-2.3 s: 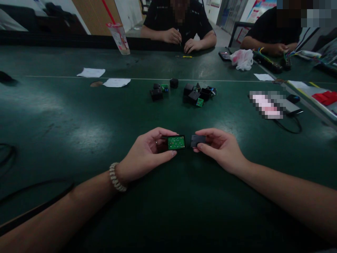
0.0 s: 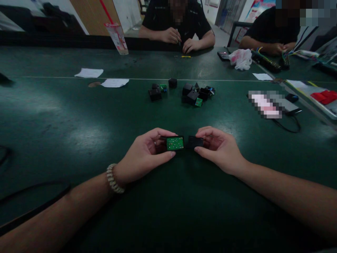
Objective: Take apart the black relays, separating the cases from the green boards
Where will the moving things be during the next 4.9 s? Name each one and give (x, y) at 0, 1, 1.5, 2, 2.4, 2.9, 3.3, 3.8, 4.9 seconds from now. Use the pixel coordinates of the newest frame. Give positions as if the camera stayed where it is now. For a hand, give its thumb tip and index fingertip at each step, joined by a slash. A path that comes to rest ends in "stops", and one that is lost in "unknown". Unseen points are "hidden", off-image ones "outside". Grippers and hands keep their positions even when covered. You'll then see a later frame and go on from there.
right hand: (194, 151)/(196, 138) (193, 149)/(193, 136) (195, 146)/(194, 134) (193, 152)/(192, 135) (195, 146)/(194, 139) (195, 145)/(194, 140) (193, 152)/(193, 138) (192, 152)/(194, 139) (196, 143)/(197, 137)

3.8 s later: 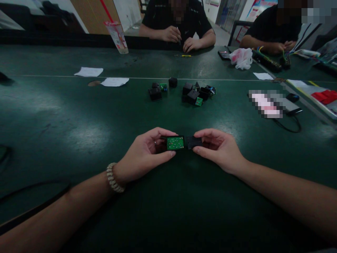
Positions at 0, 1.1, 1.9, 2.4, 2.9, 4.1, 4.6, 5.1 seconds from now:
right hand: (192, 152)/(194, 138) (197, 143)/(197, 136) (194, 150)/(195, 132) (194, 148)/(197, 136) (194, 150)/(197, 134) (196, 146)/(195, 139) (196, 148)/(198, 144) (193, 155)/(193, 145)

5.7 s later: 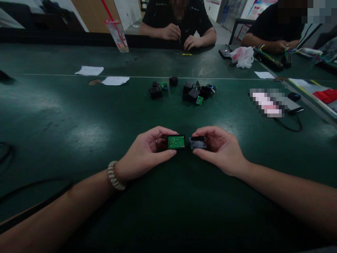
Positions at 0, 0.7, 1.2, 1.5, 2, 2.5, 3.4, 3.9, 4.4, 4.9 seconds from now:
black relay cover: (198, 143) (199, 144) (197, 144) (198, 143) (197, 142) (199, 142) (196, 140) (203, 136) (201, 134) (200, 135)
right hand: (194, 155)/(196, 136) (195, 154)/(196, 139) (196, 149)/(197, 145) (195, 147)/(196, 142) (195, 145)/(198, 141) (196, 143)/(197, 136) (193, 154)/(195, 136) (199, 137)/(198, 141) (198, 140)/(193, 135) (201, 138)/(194, 133)

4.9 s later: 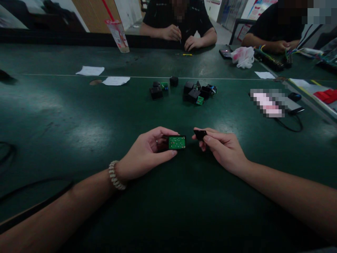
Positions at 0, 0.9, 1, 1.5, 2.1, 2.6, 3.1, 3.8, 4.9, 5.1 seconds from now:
black relay cover: (201, 135) (197, 139) (198, 142) (199, 140) (197, 139) (196, 139) (193, 139) (188, 141) stops
right hand: (201, 138)/(195, 133) (195, 148)/(192, 133) (195, 147)/(194, 138) (197, 143)/(194, 132) (195, 149)/(195, 129) (197, 146)/(198, 135) (196, 145)/(197, 133) (193, 143)/(184, 135) (188, 152)/(183, 141) (190, 150)/(184, 140)

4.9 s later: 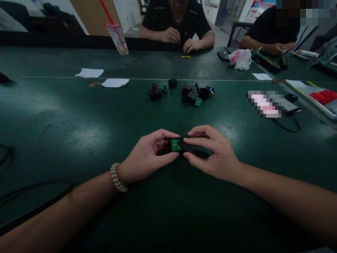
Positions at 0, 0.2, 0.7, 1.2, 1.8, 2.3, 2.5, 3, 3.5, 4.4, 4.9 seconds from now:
black relay cover: (186, 145) (188, 143) (182, 148) (189, 145) (186, 147) (190, 147) (193, 140) (196, 142) (192, 144) (191, 141) (186, 147)
right hand: (187, 153)/(182, 142) (190, 151)/(184, 142) (189, 154)/(178, 146) (192, 154)/(187, 139) (191, 155)/(184, 141) (194, 155)/(186, 144) (196, 145)/(192, 135) (197, 144)/(196, 141) (191, 155)/(193, 147) (194, 149)/(189, 139) (190, 154)/(181, 144)

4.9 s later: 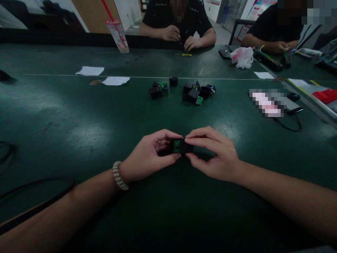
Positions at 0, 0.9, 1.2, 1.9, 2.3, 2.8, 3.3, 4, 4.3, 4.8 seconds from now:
left hand: (183, 159)/(183, 140) (182, 159)/(183, 141) (182, 159)/(183, 140) (180, 155)/(184, 141) (179, 153)/(183, 140) (180, 155)/(181, 134) (181, 157)/(181, 138) stops
right hand: (191, 153)/(182, 143) (188, 153)/(183, 149) (188, 154)/(183, 149) (188, 156)/(180, 151) (188, 155)/(188, 134) (191, 153)/(188, 134) (192, 155)/(189, 139) (191, 153)/(188, 137) (192, 152)/(188, 139) (191, 153)/(189, 141)

